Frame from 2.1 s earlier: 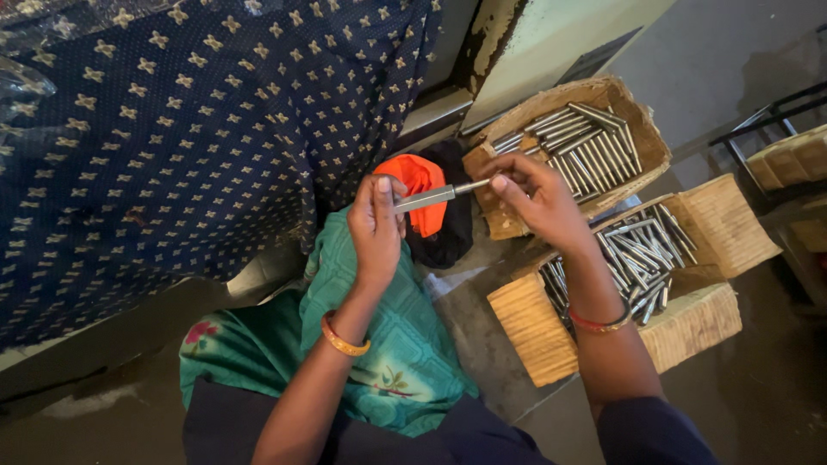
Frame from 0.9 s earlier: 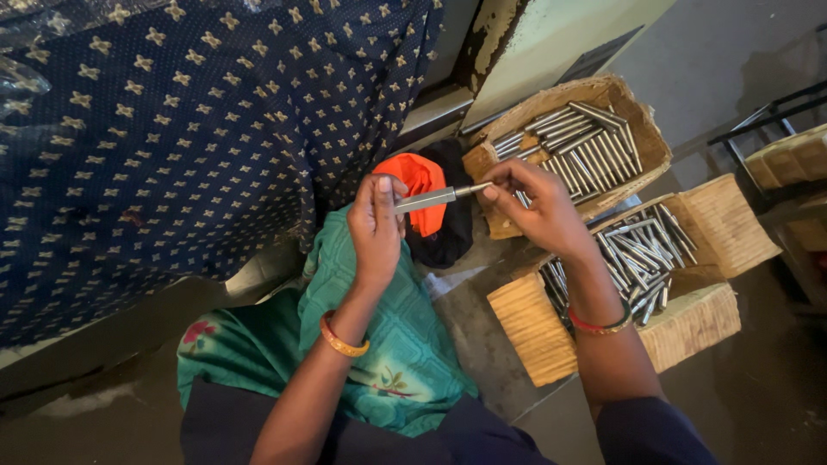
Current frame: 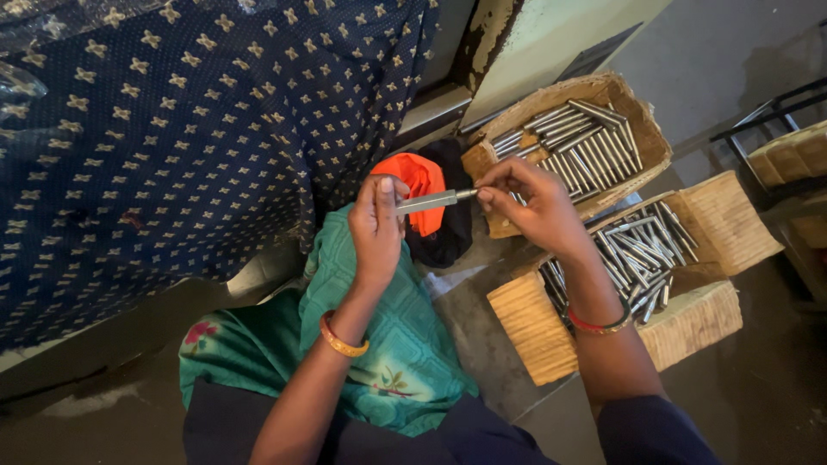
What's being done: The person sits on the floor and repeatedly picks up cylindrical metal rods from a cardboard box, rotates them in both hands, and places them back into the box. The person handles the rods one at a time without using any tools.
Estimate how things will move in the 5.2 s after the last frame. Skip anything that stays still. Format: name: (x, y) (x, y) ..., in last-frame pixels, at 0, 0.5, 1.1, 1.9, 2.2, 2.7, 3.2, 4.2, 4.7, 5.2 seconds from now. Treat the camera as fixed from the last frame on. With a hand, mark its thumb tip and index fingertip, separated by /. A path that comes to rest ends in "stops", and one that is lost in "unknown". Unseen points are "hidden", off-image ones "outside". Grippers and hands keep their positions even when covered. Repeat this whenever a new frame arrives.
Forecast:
hexagonal metal sleeve: (425, 201) (425, 203) (433, 209) (437, 214) (441, 218) (445, 212) (453, 210) (446, 213) (443, 233) (449, 210)
cylindrical steel rod: (474, 192) (474, 195) (483, 199) (490, 202) (490, 207) (490, 199) (490, 192) (489, 193) (489, 216) (495, 186)
left hand: (386, 182)/(404, 193) (386, 183)/(405, 194) (404, 189)/(420, 203) (433, 213)/(432, 217) (430, 214)/(438, 223) (449, 221)/(447, 201) (459, 223)/(447, 201) (432, 211)/(431, 239) (428, 219)/(420, 256) (447, 220)/(437, 233)
right hand: (483, 196)/(484, 187) (482, 202)/(485, 192) (482, 209)/(483, 189) (490, 204)/(494, 192) (488, 212)/(492, 198) (493, 184)/(502, 191) (493, 169)/(503, 204) (489, 199)/(486, 187) (477, 229)/(470, 213) (478, 192)/(480, 188)

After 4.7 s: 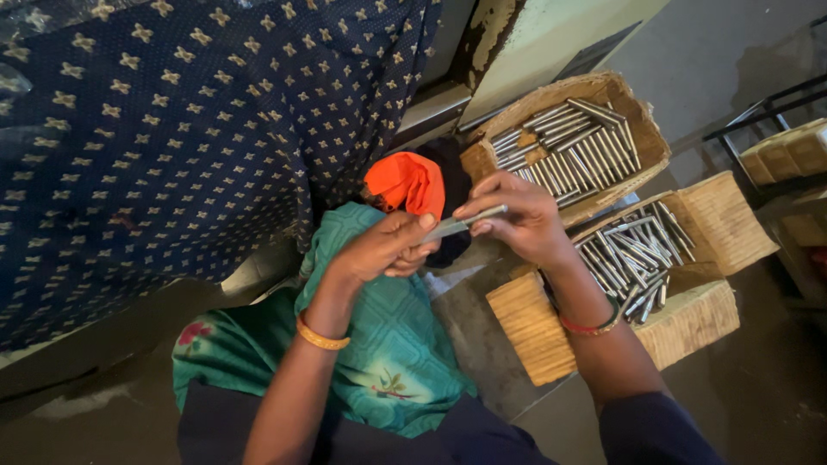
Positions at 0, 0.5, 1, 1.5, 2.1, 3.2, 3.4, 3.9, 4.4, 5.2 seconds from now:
hexagonal metal sleeve: (439, 231) (446, 208) (442, 210) (436, 214) (428, 219) (420, 222) (403, 228) (272, 336) (120, 435) (104, 433)
cylindrical steel rod: (486, 214) (492, 183) (487, 189) (485, 193) (479, 202) (472, 205) (466, 212) (372, 322) (245, 405) (228, 403)
left hand: (425, 218)/(416, 255) (443, 218)/(433, 232) (426, 209)/(433, 230) (411, 201)/(428, 230) (403, 201)/(417, 232) (396, 205)/(415, 229) (383, 219)/(394, 229) (241, 342)/(260, 320) (62, 454)/(104, 416) (44, 455)/(88, 416)
right hand: (474, 227)/(466, 211) (474, 189)/(477, 186) (487, 199)/(480, 184) (487, 201)/(485, 182) (496, 209)/(486, 192) (476, 211)/(468, 196) (468, 215)/(467, 204) (392, 328)/(390, 290) (308, 368)/(290, 371) (287, 377)/(292, 359)

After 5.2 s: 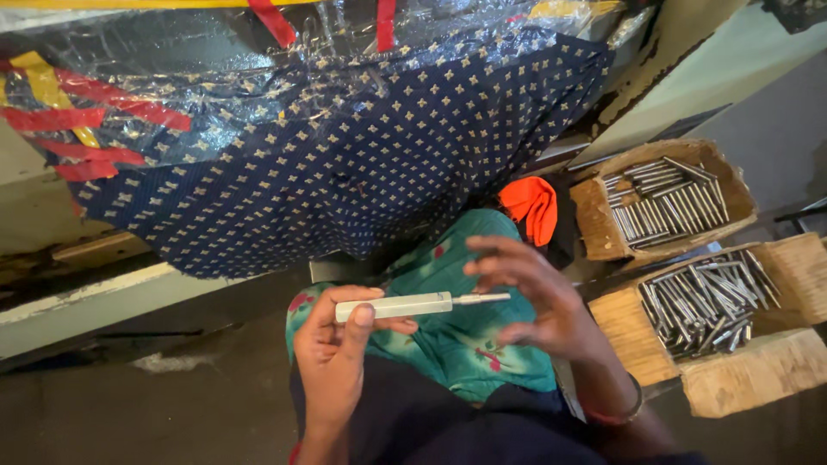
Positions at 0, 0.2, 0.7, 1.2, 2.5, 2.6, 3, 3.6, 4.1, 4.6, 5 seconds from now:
hexagonal metal sleeve: (394, 306) (399, 304) (403, 292) (401, 288) (396, 291) (399, 293) (404, 294) (415, 296) (443, 313) (454, 314) (457, 306)
cylindrical steel rod: (482, 298) (484, 293) (486, 284) (485, 276) (463, 283) (483, 287) (484, 287) (502, 276) (509, 283) stops
left hand: (366, 308)/(377, 296) (372, 306)/(382, 294) (376, 293)/(388, 284) (374, 289)/(384, 282) (370, 288)/(383, 282) (370, 289)/(384, 283) (374, 290)/(388, 285) (382, 303)/(399, 285) (392, 294)/(411, 283) (406, 300)/(425, 286) (417, 301)/(441, 289)
right hand: (509, 296)/(500, 290) (491, 294)/(494, 282) (507, 286)/(493, 279) (489, 279)/(473, 270) (488, 296)/(478, 276) (491, 284)/(479, 275) (494, 274)/(479, 269) (504, 284)/(497, 271) (510, 289)/(504, 270) (515, 290)/(509, 275) (517, 285)/(513, 271)

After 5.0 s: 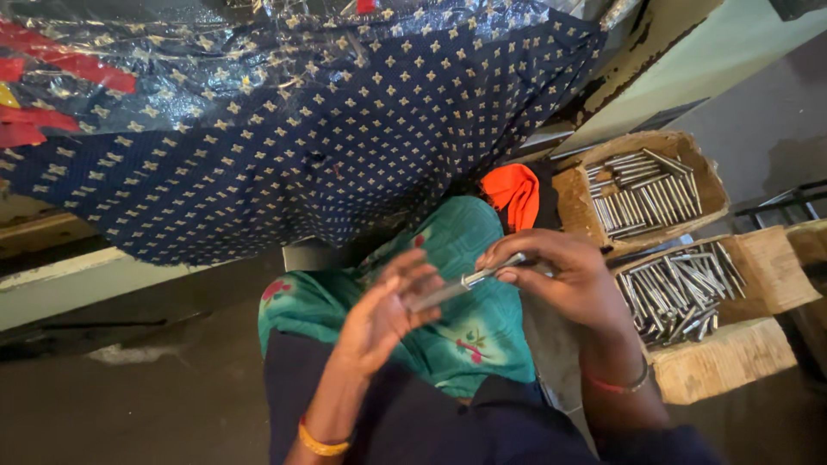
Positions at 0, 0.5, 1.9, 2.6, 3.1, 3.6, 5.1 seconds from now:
hexagonal metal sleeve: (437, 297) (444, 304) (437, 291) (455, 299) (450, 300) (454, 307) (474, 328)
cylindrical steel rod: (495, 269) (503, 270) (501, 272) (517, 275) (516, 275) (514, 276) (520, 289)
left hand: (396, 292)/(420, 280) (428, 286)/(455, 290) (419, 281)/(449, 296) (435, 287)/(460, 304) (418, 284)/(449, 298) (443, 288)/(479, 309) (478, 345)/(488, 324)
right hand: (500, 277)/(496, 262) (509, 275)/(506, 262) (513, 277)/(509, 266) (526, 281)/(519, 267) (527, 280)/(521, 268) (526, 279)/(519, 267) (534, 288)/(522, 272)

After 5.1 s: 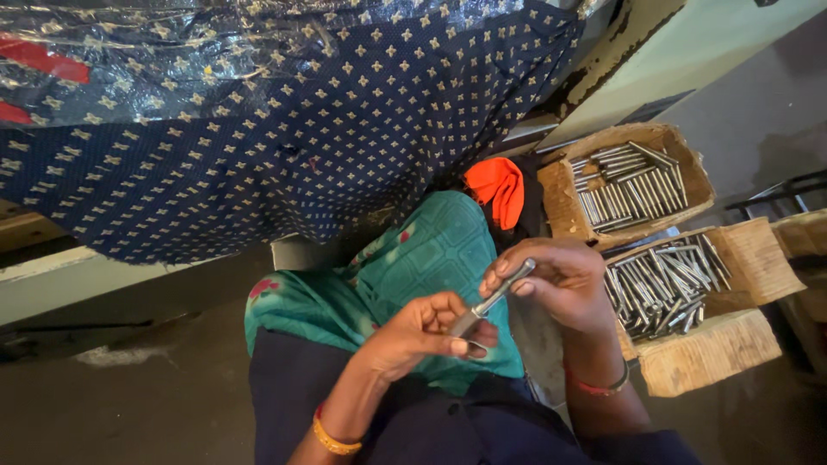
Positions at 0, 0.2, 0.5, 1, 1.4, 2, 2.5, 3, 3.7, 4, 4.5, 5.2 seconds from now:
hexagonal metal sleeve: (461, 325) (459, 333) (460, 325) (457, 315) (450, 311) (452, 311) (446, 309) (446, 310) (438, 303) (439, 301) (453, 274) (540, 272)
cylindrical steel rod: (507, 285) (509, 277) (515, 268) (504, 264) (497, 257) (504, 260) (495, 254) (492, 253) (491, 248) (540, 217) (691, 260) hidden
left hand: (464, 342)/(476, 321) (445, 319)/(497, 317) (459, 320)/(490, 322) (446, 311)/(478, 321) (440, 308)/(470, 319) (437, 309)/(466, 322) (435, 306)/(462, 323) (433, 306)/(459, 325) (422, 297)/(451, 316) (425, 297)/(453, 315) (448, 278)/(466, 288) (526, 272)/(529, 266)
right hand: (520, 284)/(509, 268) (520, 280)/(513, 262) (522, 264)/(516, 245) (509, 285)/(503, 248) (512, 280)/(506, 250) (489, 273)/(492, 249) (509, 287)/(488, 245) (478, 271)/(475, 245) (484, 259)/(472, 244) (535, 230)/(533, 219) (674, 268)/(697, 256) (665, 232)/(674, 221)

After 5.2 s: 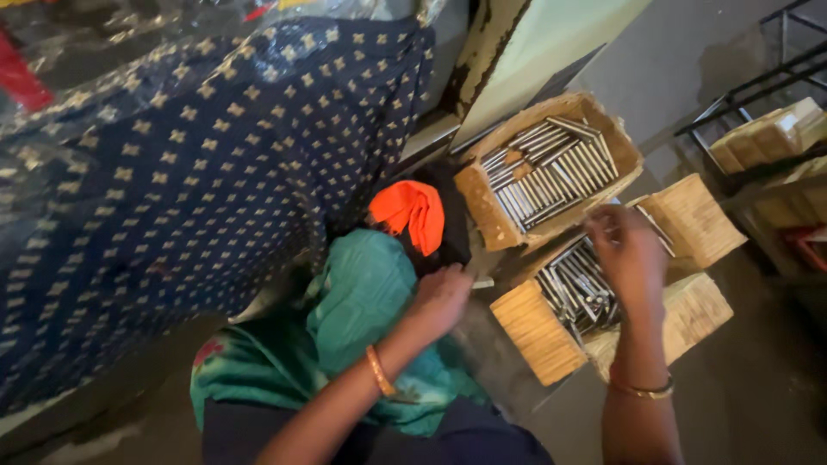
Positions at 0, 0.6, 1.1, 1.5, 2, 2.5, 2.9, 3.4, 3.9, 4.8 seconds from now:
cylindrical steel rod: hidden hidden (516, 180) (416, 295) (257, 431) (226, 449) outside outside outside outside
left hand: (463, 288)/(466, 280) (484, 282)/(478, 273) (455, 282)/(461, 273) (354, 323)/(364, 292) (214, 450)/(223, 422) outside/(164, 457) outside outside outside outside
right hand: (590, 226)/(598, 211) (513, 175)/(500, 154) (515, 198)/(519, 183) (423, 329)/(408, 297) (309, 444)/(292, 406) (263, 456)/(256, 423) outside/(280, 431) outside outside outside/(368, 421)

